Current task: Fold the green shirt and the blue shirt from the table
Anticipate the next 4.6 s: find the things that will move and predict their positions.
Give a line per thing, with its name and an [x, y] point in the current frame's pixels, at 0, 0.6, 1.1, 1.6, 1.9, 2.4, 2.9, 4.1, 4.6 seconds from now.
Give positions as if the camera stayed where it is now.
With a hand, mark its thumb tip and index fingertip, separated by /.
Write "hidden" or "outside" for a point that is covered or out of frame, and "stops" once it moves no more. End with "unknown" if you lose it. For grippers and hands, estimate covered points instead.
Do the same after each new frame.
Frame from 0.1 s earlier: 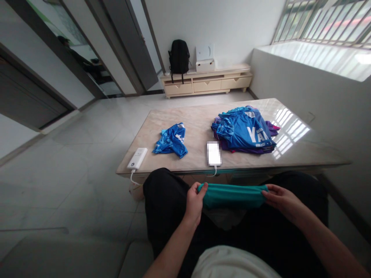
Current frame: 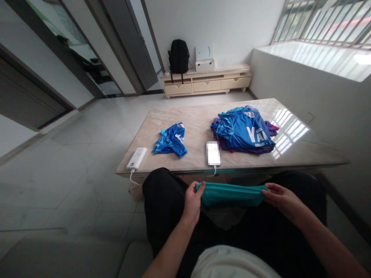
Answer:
green shirt: [232, 195] [224, 202] [225, 203] [230, 190] [232, 188] [236, 185] [268, 42] [245, 128] [242, 129]
left hand: [205, 182]/[199, 191] [201, 180]/[194, 175] [196, 178]/[196, 177] [205, 185]/[202, 176] [202, 186]/[207, 179] [203, 166]/[207, 166] [222, 32]/[220, 23] [181, 140]/[176, 134] [178, 145]/[172, 140]
right hand: [262, 191]/[264, 187] [247, 203]/[239, 207] [255, 192]/[247, 184] [263, 190]/[260, 179] [273, 187]/[269, 181] [283, 163]/[279, 162] outside [273, 151]/[271, 150] [264, 147]/[262, 146]

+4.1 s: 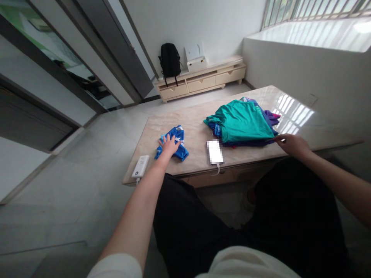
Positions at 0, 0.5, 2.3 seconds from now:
blue shirt with white lettering: [174, 144] [174, 143] [236, 226]
left hand: [180, 142]/[175, 137] [179, 147]/[173, 143] [223, 229]/[217, 228]
right hand: [277, 141]/[274, 140] [266, 138]/[264, 136] unknown

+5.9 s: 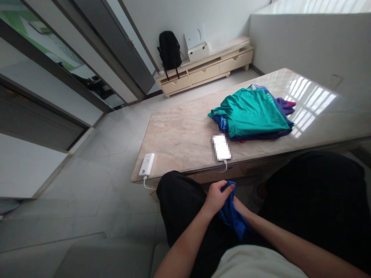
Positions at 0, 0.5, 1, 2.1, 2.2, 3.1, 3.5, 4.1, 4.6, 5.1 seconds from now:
blue shirt with white lettering: [232, 210] [229, 201] [229, 198] [229, 203] [230, 204] [230, 198] [229, 196] stops
left hand: [235, 185]/[232, 193] [226, 181]/[225, 179] [221, 177]/[218, 175] [236, 189]/[234, 185] [237, 190]/[235, 185] [232, 185]/[230, 180] [228, 183]/[229, 183] [227, 189]/[231, 182] [228, 186]/[227, 186] [229, 186]/[229, 186]

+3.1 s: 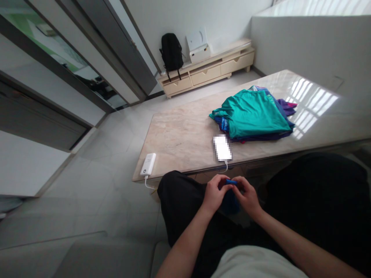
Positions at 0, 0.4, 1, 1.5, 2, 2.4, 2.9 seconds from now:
blue shirt with white lettering: [231, 198] [230, 196] [232, 194] [229, 194] [230, 194] [230, 191] [229, 190]
left hand: [232, 185]/[231, 180] [229, 183]/[230, 183] [227, 189]/[232, 183] [229, 187]/[228, 186] [230, 187]/[230, 186] [223, 180]/[225, 181] [219, 177]/[221, 178]
right hand: [231, 186]/[232, 184] [231, 185]/[230, 183] [234, 182]/[234, 181] [232, 180]/[231, 174] [229, 183]/[226, 181] [234, 178]/[229, 179] [235, 183]/[232, 179]

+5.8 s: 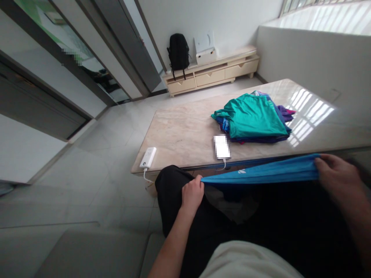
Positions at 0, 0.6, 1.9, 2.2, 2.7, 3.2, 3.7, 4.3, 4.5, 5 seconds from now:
blue shirt with white lettering: [255, 177] [247, 172] [244, 171] [241, 171] [236, 188] [230, 199] [229, 195] [230, 195] [231, 194] [232, 187]
left hand: [200, 182]/[202, 180] [188, 176]/[194, 170] [181, 172]/[183, 170] [178, 173]/[176, 169] [202, 166]/[201, 159] [225, 180]/[222, 167] [222, 181]/[223, 168] [227, 181]/[227, 175] [228, 182]/[229, 174] [223, 189]/[229, 185]

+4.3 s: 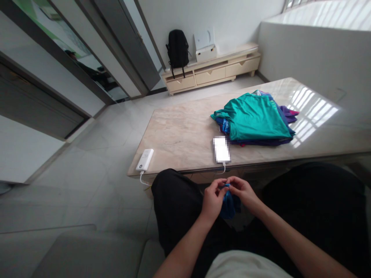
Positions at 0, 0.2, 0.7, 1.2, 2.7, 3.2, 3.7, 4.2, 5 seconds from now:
blue shirt with white lettering: [230, 202] [231, 202] [231, 194] [232, 188] [229, 189] [228, 190] [231, 195] [234, 202] [173, 50]
left hand: [226, 187]/[226, 180] [227, 189]/[229, 180] [222, 195]/[228, 192] [212, 196]/[221, 189] [205, 200]/[210, 194] [199, 199]/[199, 194] [198, 211]/[196, 194] [192, 207]/[196, 205] outside
right hand: [227, 186]/[227, 184] [228, 184]/[229, 183] [234, 179]/[234, 179] [248, 169]/[250, 168] [250, 170]/[251, 167] [253, 173]/[253, 171] [270, 184]/[267, 181] [274, 192]/[269, 185] outside

